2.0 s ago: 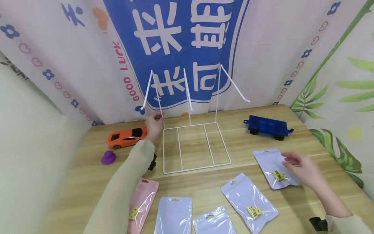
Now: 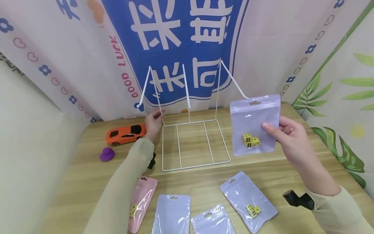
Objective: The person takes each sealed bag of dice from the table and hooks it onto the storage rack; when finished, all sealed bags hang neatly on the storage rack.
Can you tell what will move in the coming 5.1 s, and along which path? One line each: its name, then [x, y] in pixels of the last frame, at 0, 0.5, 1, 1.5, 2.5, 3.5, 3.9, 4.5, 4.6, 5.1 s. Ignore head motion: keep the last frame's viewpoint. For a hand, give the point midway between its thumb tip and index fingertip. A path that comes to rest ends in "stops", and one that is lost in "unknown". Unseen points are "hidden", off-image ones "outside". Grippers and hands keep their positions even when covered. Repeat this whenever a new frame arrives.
purple bag with yellow dice: [255, 125] [248, 121] [242, 117] [237, 108] [229, 93] [225, 86] [223, 84] [223, 83] [222, 82] [220, 79]
right hand: [258, 124] [250, 119] [244, 113] [237, 104] [230, 90] [225, 84] [224, 82] [223, 84] [227, 89] [241, 163]

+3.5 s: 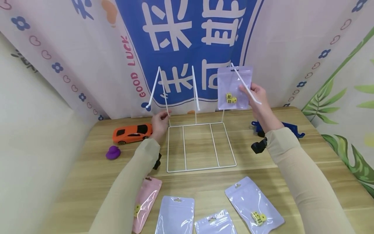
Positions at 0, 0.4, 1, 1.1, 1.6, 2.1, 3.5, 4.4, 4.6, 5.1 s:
purple bag with yellow dice: [234, 88] [232, 87] [230, 86] [228, 85] [219, 84] stops
purple bag with yellow dice: [254, 207] [254, 207] [254, 207] [254, 207] [254, 207] [249, 203] [263, 167] [259, 123] [259, 123] [252, 121]
right hand: [234, 86] [234, 84] [233, 87] [236, 92] [248, 167] [251, 192] [265, 163] [261, 123] [261, 123] [255, 122]

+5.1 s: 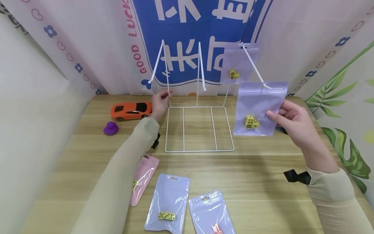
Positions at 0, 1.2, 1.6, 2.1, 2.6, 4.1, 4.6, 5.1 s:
purple bag with yellow dice: [259, 109] [249, 89] [247, 83] [244, 77] [243, 73] [241, 70] stops
right hand: [262, 110] [250, 88] [248, 83] [245, 79] [244, 74] [242, 77] [242, 94] [219, 171]

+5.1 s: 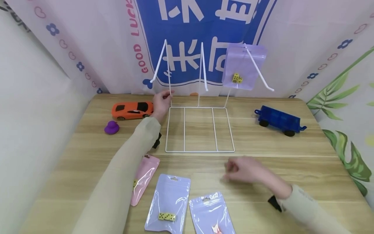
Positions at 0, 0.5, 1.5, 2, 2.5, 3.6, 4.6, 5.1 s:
purple bag with red dice: [212, 218] [212, 219] [213, 223] [205, 191] [214, 125] [205, 108] [203, 91] [203, 83]
right hand: [220, 172] [208, 198] [215, 208] [210, 179] [224, 112] [213, 95] [208, 78] [207, 69]

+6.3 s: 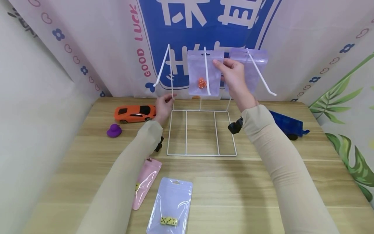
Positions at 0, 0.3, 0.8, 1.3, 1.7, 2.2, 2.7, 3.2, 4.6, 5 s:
purple bag with row of yellow dice: [170, 207] [170, 207] [170, 207] [170, 207] [170, 207] [170, 207] [170, 207] [170, 209] [199, 150] [207, 119]
left hand: [170, 97] [170, 97] [170, 97] [170, 97] [169, 97] [170, 98] [161, 146] [153, 215] [182, 162] [193, 133]
right hand: [209, 61] [208, 60] [210, 65] [221, 114] [222, 105] [221, 106] [220, 105] [220, 105] [220, 105] [224, 107]

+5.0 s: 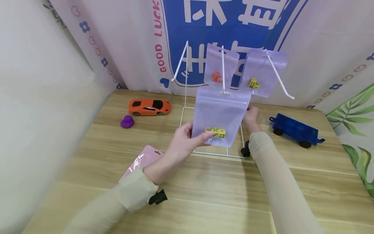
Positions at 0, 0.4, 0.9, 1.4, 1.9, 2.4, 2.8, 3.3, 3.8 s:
purple bag with row of yellow dice: [220, 117] [221, 115] [220, 110] [220, 106] [218, 95] [218, 84] [218, 79] [218, 74] [218, 71]
left hand: [206, 129] [207, 127] [208, 120] [208, 116] [207, 104] [207, 94] [207, 88] [207, 83] [207, 81]

